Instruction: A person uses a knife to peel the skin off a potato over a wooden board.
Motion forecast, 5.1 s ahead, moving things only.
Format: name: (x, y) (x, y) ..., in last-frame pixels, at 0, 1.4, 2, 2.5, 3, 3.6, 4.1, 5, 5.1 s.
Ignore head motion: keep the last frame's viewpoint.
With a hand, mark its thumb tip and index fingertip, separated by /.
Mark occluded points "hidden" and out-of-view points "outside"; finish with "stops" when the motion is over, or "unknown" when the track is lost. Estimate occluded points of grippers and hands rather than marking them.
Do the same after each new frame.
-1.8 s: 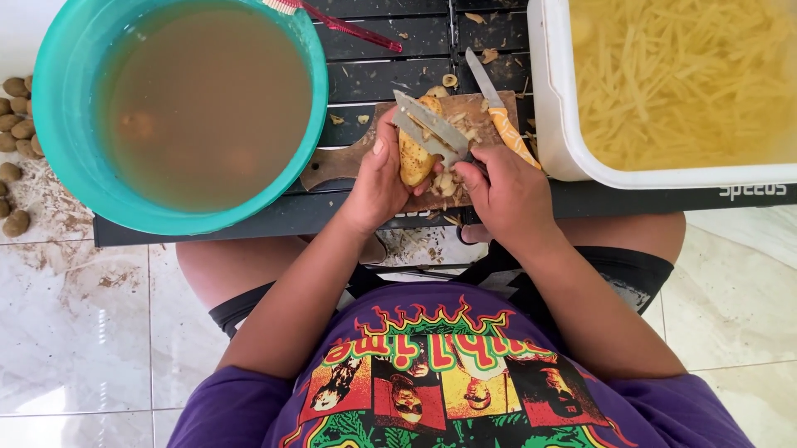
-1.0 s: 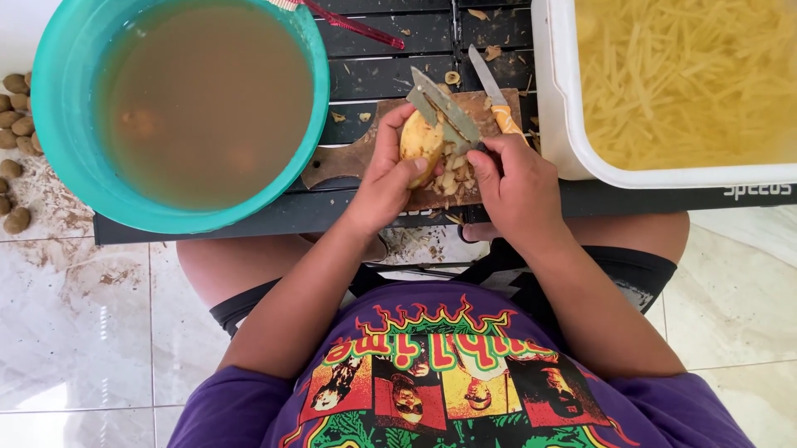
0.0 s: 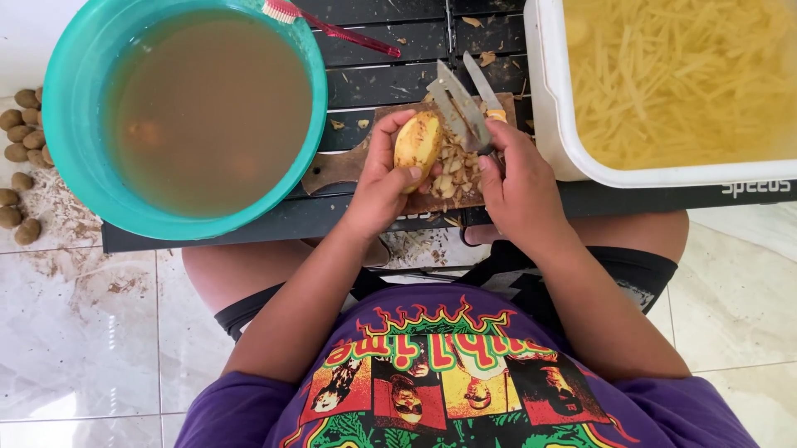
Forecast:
partly peeled potato: (417, 146) (407, 160) (406, 162) (413, 164) (416, 165) (414, 160) (417, 154) (418, 144) (416, 144)
slotted peeler knife with dark handle: (464, 116) (438, 130) (429, 139) (428, 123) (440, 123) (476, 100) (464, 112) (455, 112) (440, 136)
left hand: (418, 175)/(409, 117) (385, 146)/(404, 120) (387, 143)/(407, 118) (391, 152)/(407, 130) (394, 154)/(416, 128) (389, 155)/(412, 121) (408, 166)/(403, 120) (434, 178)/(417, 110) (435, 179)/(421, 118)
right hand: (486, 154)/(491, 119) (456, 167)/(470, 151) (447, 173)/(458, 158) (448, 163)/(462, 151) (460, 159)/(473, 150) (496, 144)/(484, 107) (488, 156)/(506, 108) (469, 158)/(482, 140) (460, 175)/(468, 153)

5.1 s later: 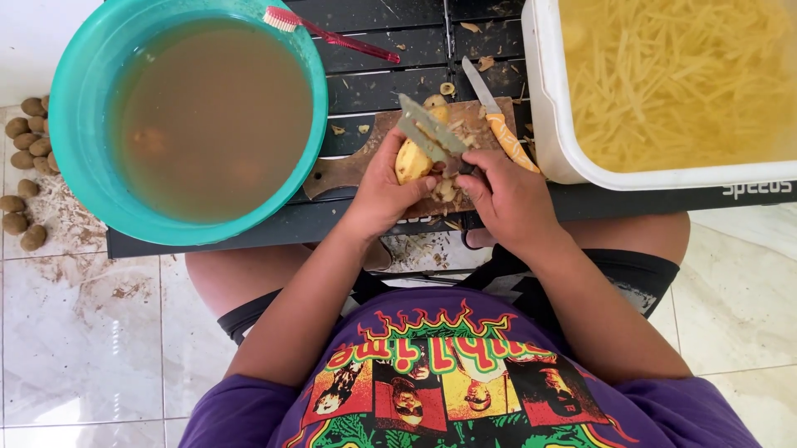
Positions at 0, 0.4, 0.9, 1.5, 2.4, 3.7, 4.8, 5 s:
slotted peeler knife with dark handle: (441, 139) (434, 165) (441, 125) (434, 156) (447, 143) (479, 98) (462, 119) (453, 138)
left hand: (436, 182)/(421, 122) (433, 176)/(407, 110) (433, 181)/(410, 114) (429, 178)/(405, 114) (431, 184)/(417, 123) (427, 195)/(417, 129) (402, 172)/(412, 124) (398, 166)/(409, 115)
right hand: (461, 178)/(468, 157) (456, 192)/(455, 178) (460, 159)/(461, 145) (455, 184)/(459, 171) (470, 179)/(474, 163) (499, 144)/(491, 108) (484, 156)/(494, 144) (475, 166)/(488, 154)

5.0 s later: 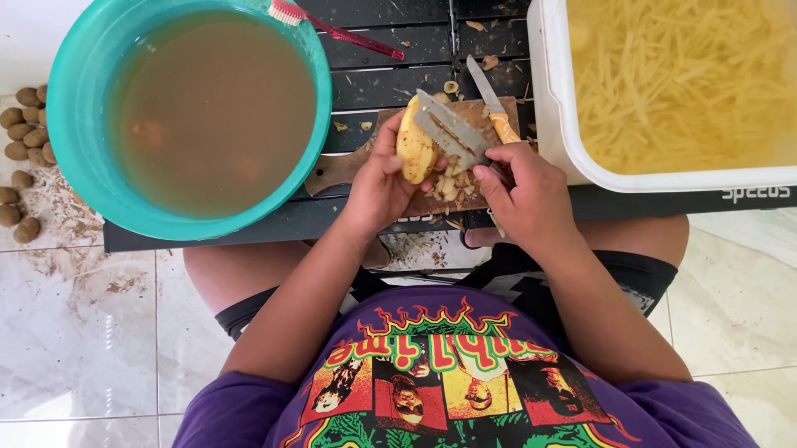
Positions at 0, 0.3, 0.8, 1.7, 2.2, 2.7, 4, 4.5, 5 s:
slotted peeler knife with dark handle: (457, 137) (456, 134) (436, 165) (437, 150) (436, 130) (433, 143) (473, 95) (473, 102) (468, 114)
left hand: (402, 164)/(413, 113) (425, 177)/(419, 116) (350, 130)/(402, 96) (413, 175)/(400, 98) (422, 186)/(419, 114) (431, 163)/(418, 111) (439, 182)/(418, 110) (435, 177)/(425, 113) (409, 175)/(402, 107)
right hand: (478, 166)/(492, 154) (477, 172)/(491, 153) (465, 187)/(471, 173) (458, 179)/(471, 163) (458, 161)/(470, 147) (457, 176)/(468, 162) (489, 134)/(501, 123) (491, 144)/(500, 128) (478, 160)/(496, 141)

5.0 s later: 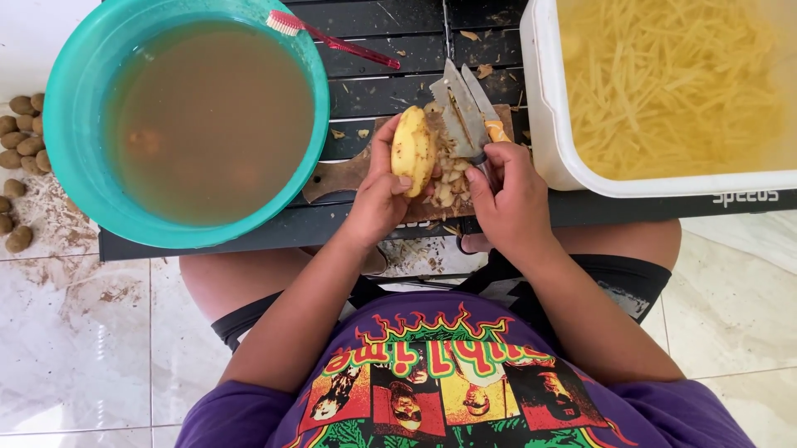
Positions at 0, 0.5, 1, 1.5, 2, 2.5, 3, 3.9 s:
partly peeled potato: (412, 149) (413, 144) (419, 146) (415, 148) (426, 161) (422, 160) (420, 164) (420, 169)
slotted peeler knife with dark handle: (463, 122) (462, 120) (468, 122) (446, 160) (443, 136) (482, 102) (459, 132) (448, 153)
left hand: (406, 182)/(398, 115) (410, 177)/(404, 121) (426, 186)/(412, 121) (425, 188)/(414, 126) (433, 195)/(424, 128) (434, 201)/(422, 129) (429, 180)/(424, 132) (428, 184)/(421, 141)
right hand: (474, 167)/(491, 149) (469, 169)/(486, 151) (479, 169)/(501, 149) (469, 188)/(480, 175) (466, 173)/(478, 159) (498, 156)/(482, 132) (484, 168)/(485, 153) (470, 188)/(472, 170)

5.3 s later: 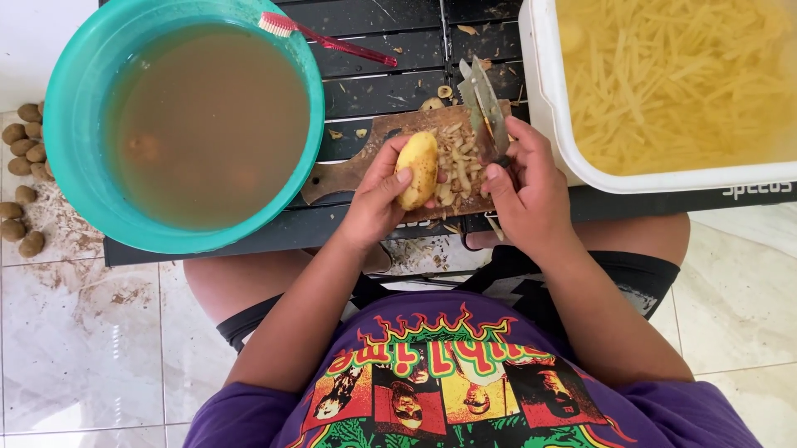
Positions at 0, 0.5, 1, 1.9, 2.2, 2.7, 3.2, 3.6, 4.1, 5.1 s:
partly peeled potato: (417, 169) (408, 155) (406, 144) (418, 156) (413, 155) (423, 171) (419, 173) (416, 169) (413, 161) (399, 146)
slotted peeler knife with dark handle: (486, 118) (445, 156) (430, 178) (433, 152) (429, 151) (436, 135) (445, 138) (468, 112) (482, 112) (433, 182)
left hand: (406, 172)/(422, 143) (385, 147)/(403, 129) (385, 140)/(393, 117) (400, 155)/(410, 123) (393, 152)/(407, 120) (406, 161)/(424, 135) (404, 161)/(425, 132) (396, 160)/(418, 124) (394, 158)/(413, 118) (375, 145)/(390, 117)
right hand: (501, 166)/(513, 125) (463, 190)/(468, 168) (453, 206)/(450, 190) (451, 191)/(451, 175) (451, 189)/(452, 173) (455, 175)/(456, 157) (463, 178)/(464, 161) (485, 157)/(488, 133) (499, 164)/(514, 124) (456, 205)/(466, 187)

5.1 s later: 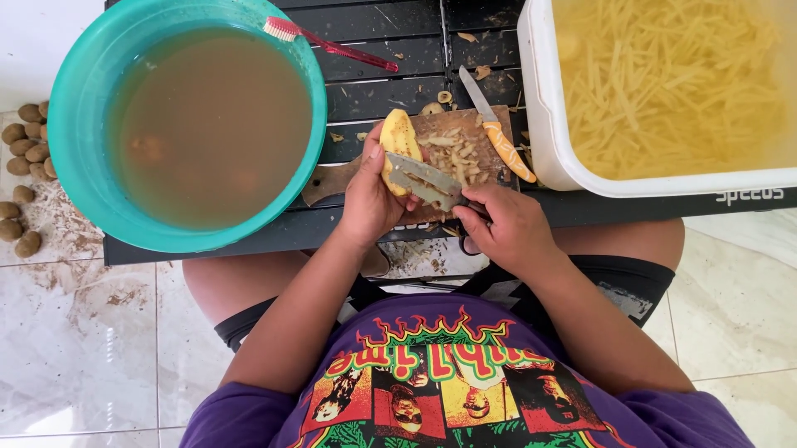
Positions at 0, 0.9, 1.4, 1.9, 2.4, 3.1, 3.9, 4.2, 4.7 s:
partly peeled potato: (400, 151) (417, 170) (425, 176) (412, 166) (411, 175) (414, 173) (400, 158) (406, 161) (408, 165)
slotted peeler knife with dark handle: (432, 185) (439, 154) (455, 102) (460, 109) (442, 152) (477, 104) (425, 182) (422, 157) (433, 158)
left hand: (376, 149)/(390, 122) (397, 159)/(413, 127) (410, 170)/(433, 131) (395, 163)/(415, 124) (395, 160)/(416, 130) (398, 163)/(424, 136) (376, 146)/(399, 132) (389, 150)/(405, 136) (390, 153)/(409, 139)
right hand: (455, 208)/(465, 191) (460, 187)/(472, 171) (477, 142)/(485, 128) (484, 158)/(490, 132) (467, 185)/(472, 172) (491, 153)/(468, 138) (445, 210)/(447, 195) (442, 192)/(443, 178) (452, 194)/(455, 180)

